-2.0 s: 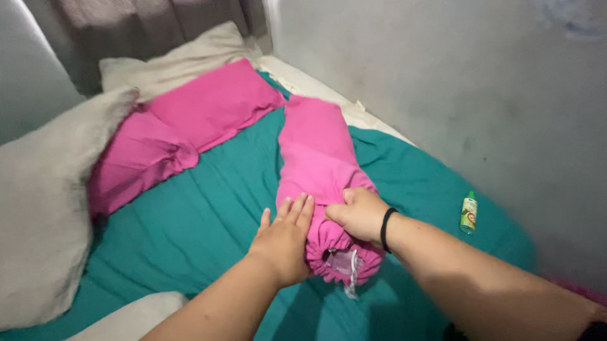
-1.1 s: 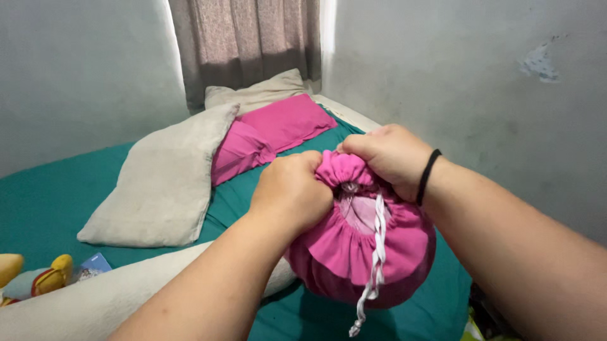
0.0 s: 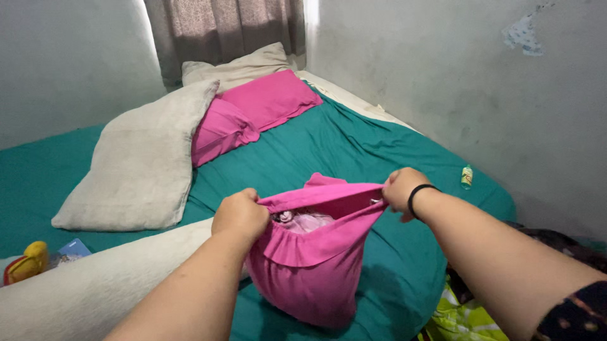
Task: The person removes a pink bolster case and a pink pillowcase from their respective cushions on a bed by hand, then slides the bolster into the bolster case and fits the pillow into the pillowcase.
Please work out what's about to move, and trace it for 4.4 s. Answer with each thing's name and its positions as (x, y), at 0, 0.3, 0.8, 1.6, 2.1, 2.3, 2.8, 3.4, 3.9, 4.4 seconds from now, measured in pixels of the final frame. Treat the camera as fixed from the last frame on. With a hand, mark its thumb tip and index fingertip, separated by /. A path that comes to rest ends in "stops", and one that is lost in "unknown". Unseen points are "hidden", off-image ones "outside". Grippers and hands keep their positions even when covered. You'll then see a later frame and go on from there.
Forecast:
pink drawstring bolster case: (315, 258) (316, 263) (310, 265) (314, 263) (315, 266) (305, 258) (293, 227) (295, 242) (314, 218) (319, 229)
white and pink cartoon-print bolster: (305, 224) (297, 227) (282, 234) (292, 237) (304, 234) (300, 201) (296, 165) (301, 174) (295, 141) (285, 85)
left hand: (259, 209)/(258, 204) (296, 218)/(300, 202) (269, 253)/(264, 218) (280, 269)/(281, 221) (286, 231)/(289, 216) (287, 203)/(292, 186) (261, 145)/(263, 136) (280, 158)/(281, 143) (259, 202)/(225, 110) (250, 168)/(223, 92)
right hand: (384, 192)/(383, 195) (347, 190)/(339, 187) (336, 181)/(332, 181) (339, 166)/(339, 169) (309, 179)/(316, 156) (304, 230)/(279, 191) (337, 234)/(336, 185) (304, 209)/(318, 165) (322, 141)/(329, 119) outside

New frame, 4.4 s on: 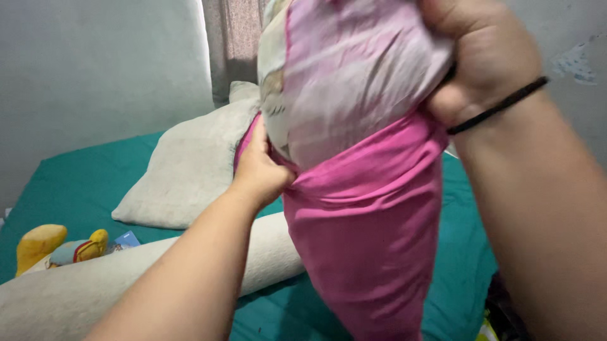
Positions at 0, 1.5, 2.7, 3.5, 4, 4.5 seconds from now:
pink drawstring bolster case: (365, 232) (341, 261) (371, 234) (368, 236) (380, 247) (390, 255)
white and pink cartoon-print bolster: (351, 99) (353, 148) (374, 104) (369, 112) (388, 114) (406, 112)
left hand: (301, 173)/(284, 104) (322, 139)/(327, 135) (338, 188)/(351, 201) (350, 199)/(321, 187) (366, 215)/(348, 194) (379, 207)/(365, 196)
right hand: outside (351, 241)/(392, 204) (395, 158)/(387, 153) (360, 192)/(382, 152) (371, 172)/(371, 149) (371, 164)/(370, 148)

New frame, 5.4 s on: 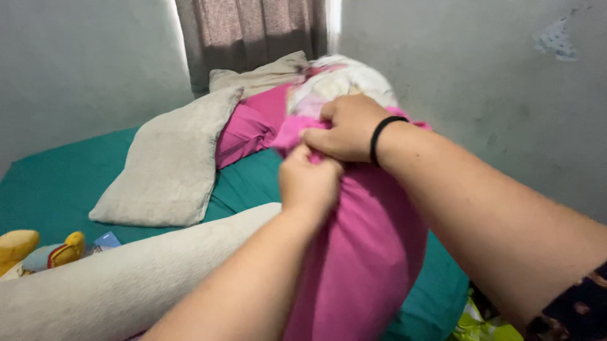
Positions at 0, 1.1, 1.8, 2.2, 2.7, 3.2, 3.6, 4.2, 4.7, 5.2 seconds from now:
pink drawstring bolster case: (365, 232) (315, 180) (336, 243) (331, 254) (328, 265) (319, 278) (302, 268) (292, 274) (308, 268) (328, 232)
white and pink cartoon-print bolster: (343, 85) (280, 22) (318, 129) (338, 133) (302, 158) (312, 167) (294, 136) (301, 136) (300, 107) (333, 68)
left hand: (338, 157)/(328, 145) (256, 74)/(274, 71) (277, 194)/(289, 189) (310, 214)/(299, 187) (302, 205)/(295, 207) (297, 196)/(282, 209) (273, 142)/(266, 146) (276, 128)/(265, 144) (330, 134)/(319, 143) (332, 167)/(309, 117)
right hand: (306, 138)/(327, 128) (402, 139)/(381, 109) (354, 202)/(348, 178) (363, 195)/(368, 195) (337, 198)/(348, 196) (321, 218)/(322, 209) (324, 238)/(333, 217) (309, 262)/(310, 258) (307, 193)/(349, 142) (351, 96)/(343, 74)

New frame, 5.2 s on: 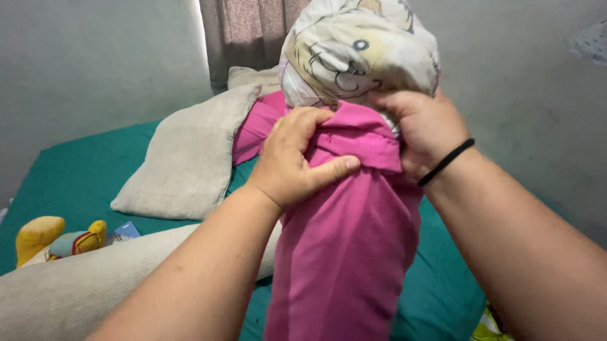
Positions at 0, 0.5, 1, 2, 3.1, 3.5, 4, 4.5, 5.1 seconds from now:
pink drawstring bolster case: (346, 232) (353, 195) (363, 200) (374, 217) (390, 192) (368, 250) (352, 271) (343, 279) (352, 261)
white and pink cartoon-print bolster: (358, 66) (390, 28) (401, 38) (413, 61) (411, 27) (396, 143) (363, 171) (324, 182) (290, 176)
left hand: (353, 166)/(331, 116) (292, 122)/(292, 80) (314, 150)/(304, 122) (329, 150)/(322, 126) (360, 159)/(351, 142) (340, 220)/(335, 190) (351, 232)/(342, 221) (344, 204)/(343, 221) (345, 209)/(347, 191)
right hand: (375, 95)/(368, 73) (424, 40)/(396, 34) (435, 63)/(408, 58) (444, 91)/(423, 87) (459, 54)/(423, 57) (377, 199)/(387, 157) (375, 209)/(375, 206) (338, 216)/(338, 207) (369, 160)/(377, 161)

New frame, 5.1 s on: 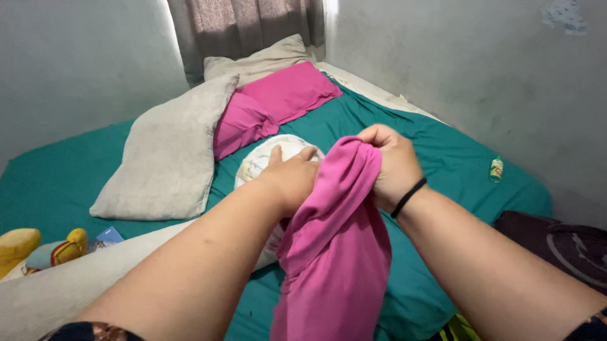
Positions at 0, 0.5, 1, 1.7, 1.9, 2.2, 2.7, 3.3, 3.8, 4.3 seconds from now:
pink drawstring bolster case: (337, 248) (329, 246) (321, 216) (331, 187) (308, 200) (314, 226) (315, 200) (312, 225) (277, 191) (273, 214)
white and pink cartoon-print bolster: (270, 166) (219, 163) (165, 127) (168, 223) (169, 230) (198, 257) (222, 257) (242, 273) (199, 202) (152, 228)
left hand: (328, 196)/(329, 177) (302, 138)/(306, 135) (283, 64)/(290, 64) (89, 171)/(97, 171) (95, 184)/(99, 183) (161, 221)/(140, 227) (262, 278)/(231, 239) (233, 248)/(227, 242) (197, 175)/(195, 161) (135, 193)/(136, 175)
right hand: (349, 144)/(357, 144) (351, 184)/(345, 167) (368, 220)/(363, 215) (389, 122)/(387, 124) (364, 138)/(356, 145) (347, 171)/(341, 169) (327, 158)/(323, 160) (332, 193)/(331, 195) (317, 159)/(316, 155) (340, 154)/(341, 163)

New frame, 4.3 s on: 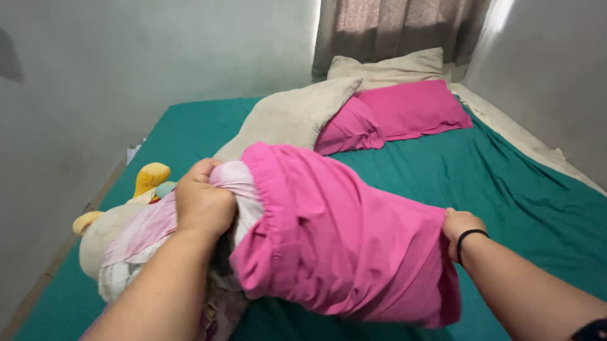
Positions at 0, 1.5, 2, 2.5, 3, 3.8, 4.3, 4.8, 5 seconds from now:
pink drawstring bolster case: (343, 242) (382, 190) (392, 204) (429, 197) (415, 219) (381, 235) (371, 238) (421, 240) (401, 252)
white and pink cartoon-print bolster: (228, 227) (247, 150) (243, 195) (254, 195) (273, 227) (262, 227) (261, 223) (240, 213) (248, 222)
left hand: (225, 188)/(231, 172) (214, 118)/(209, 85) (188, 169)/(189, 154) (195, 173)/(193, 162) (229, 197)/(228, 187) (280, 235)/(283, 230) (253, 189)/(257, 187) (210, 179)/(209, 169) (221, 187)/(221, 186)
right hand: (447, 206)/(443, 215) (382, 241)/(403, 219) (451, 209)/(473, 219) (564, 186)/(568, 190) (503, 177)/(527, 176) (462, 185)/(472, 183) (442, 237)/(442, 230) (597, 211)/outside (481, 263)/(507, 236)

